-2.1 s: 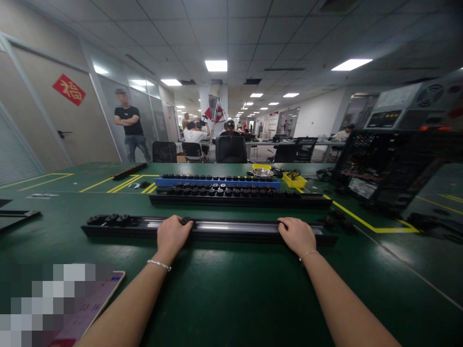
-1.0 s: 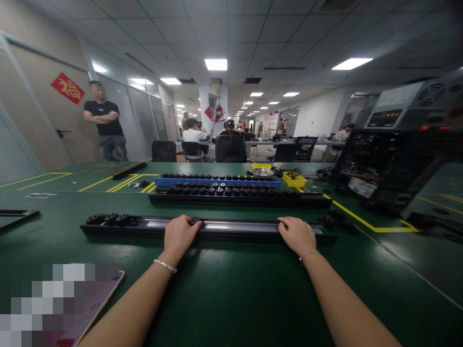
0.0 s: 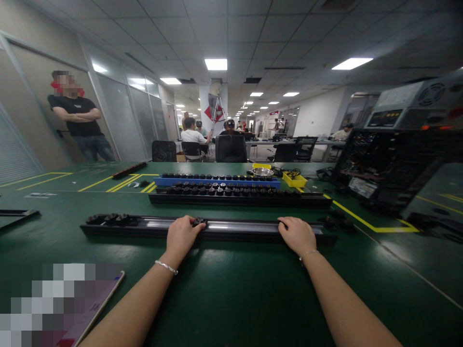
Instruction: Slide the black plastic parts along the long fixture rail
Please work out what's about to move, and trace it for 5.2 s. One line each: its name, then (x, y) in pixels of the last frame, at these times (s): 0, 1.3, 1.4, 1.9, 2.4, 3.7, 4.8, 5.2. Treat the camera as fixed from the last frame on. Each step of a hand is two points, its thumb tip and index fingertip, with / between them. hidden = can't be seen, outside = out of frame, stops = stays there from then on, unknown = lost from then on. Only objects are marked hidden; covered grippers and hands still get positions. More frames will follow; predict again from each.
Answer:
small black plastic part: (200, 222) (210, 223) (211, 223) (213, 223) (215, 223) (223, 225) (231, 224) (232, 224)
left hand: (203, 224)/(194, 223) (209, 227)/(206, 223) (209, 227)/(206, 224) (211, 228)/(209, 225) (212, 229)/(211, 225) (214, 236)/(217, 229) (217, 244)/(227, 227) (218, 248)/(225, 230)
right hand: (281, 223)/(278, 221) (281, 223)/(278, 221) (281, 223)/(278, 221) (277, 223)/(274, 221) (258, 223)/(256, 220) (224, 230)/(228, 222) (230, 224)/(233, 222) (231, 225)/(235, 222)

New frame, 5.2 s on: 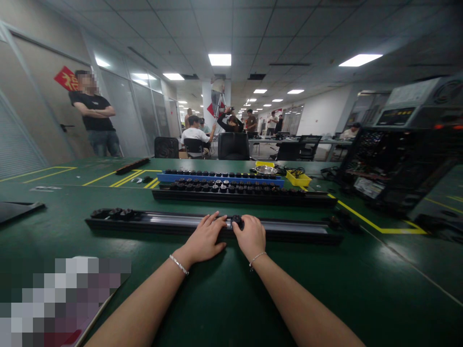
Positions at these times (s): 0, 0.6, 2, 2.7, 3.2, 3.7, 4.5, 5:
small black plastic part: (237, 222) (240, 221) (246, 221) (251, 222) (255, 222) (258, 222) (262, 222) (265, 223)
left hand: (222, 245)/(229, 227) (221, 237)/(222, 219) stops
right hand: (236, 222)/(239, 220) (239, 222)/(242, 221) (245, 223)/(248, 222) (251, 223)/(253, 223) (252, 222)/(256, 224) (256, 222)/(260, 223) (260, 223)/(263, 224) (262, 223)/(265, 224)

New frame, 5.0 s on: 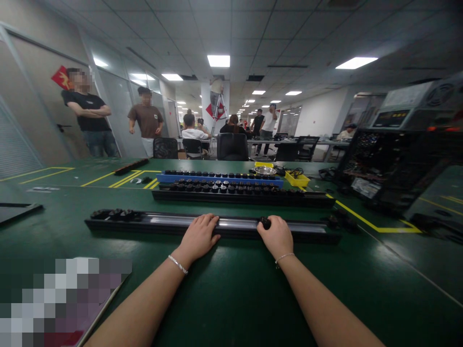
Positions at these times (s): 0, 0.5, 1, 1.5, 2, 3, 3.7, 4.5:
small black plastic part: (265, 223) (268, 222) (273, 222) (276, 223) (278, 222) (285, 223) (289, 223) (294, 223)
right hand: (262, 222)/(265, 224) (265, 222)/(269, 224) (270, 222)/(273, 224) (273, 223)/(276, 224) (275, 222)/(278, 224) (280, 222)/(284, 224) (283, 222)/(288, 225) (289, 223)/(293, 223)

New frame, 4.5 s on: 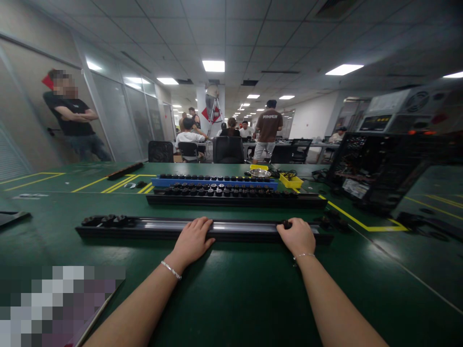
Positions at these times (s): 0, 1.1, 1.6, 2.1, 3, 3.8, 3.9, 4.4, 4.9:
small black plastic part: (287, 225) (294, 225) (298, 225) (303, 225) (309, 225) (311, 225) (312, 226) (316, 225) (321, 226)
right hand: (282, 224)/(286, 225) (288, 225)/(293, 225) (291, 225)/(296, 225) (296, 223)/(301, 225) (303, 224)/(309, 224) (304, 224)/(311, 225) (305, 224)/(311, 225) (307, 224)/(315, 225) (312, 225)/(318, 226)

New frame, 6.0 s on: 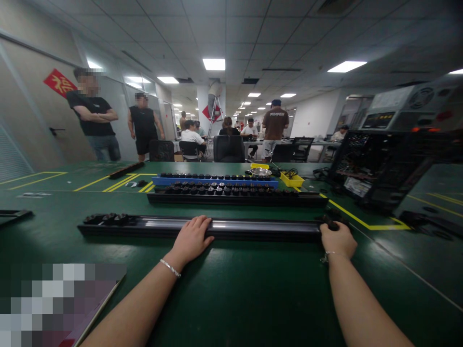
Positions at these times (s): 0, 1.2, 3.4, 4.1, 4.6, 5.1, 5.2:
small black plastic part: (333, 226) (348, 229) hidden hidden hidden hidden hidden
small black plastic part: (123, 220) (123, 220) (136, 219) (144, 220) (146, 220) stops
left hand: (212, 236)/(212, 219) (212, 236)/(209, 227) (142, 219)/(132, 219) (152, 221)/(141, 221) unknown
right hand: (324, 224)/(331, 224) (337, 229)/(346, 230) (309, 225)/(303, 224) stops

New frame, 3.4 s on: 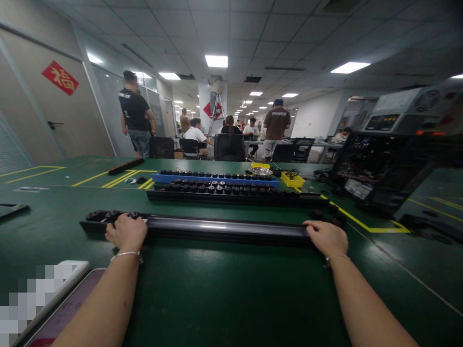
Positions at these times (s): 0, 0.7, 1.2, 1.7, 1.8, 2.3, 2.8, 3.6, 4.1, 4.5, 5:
small black plastic part: (135, 217) (143, 218) (146, 217) (148, 217) (149, 217) (151, 217) (153, 217) (158, 217) (163, 217) (166, 217) (170, 218)
left hand: (141, 216)/(130, 217) (151, 218)/(140, 218) unknown

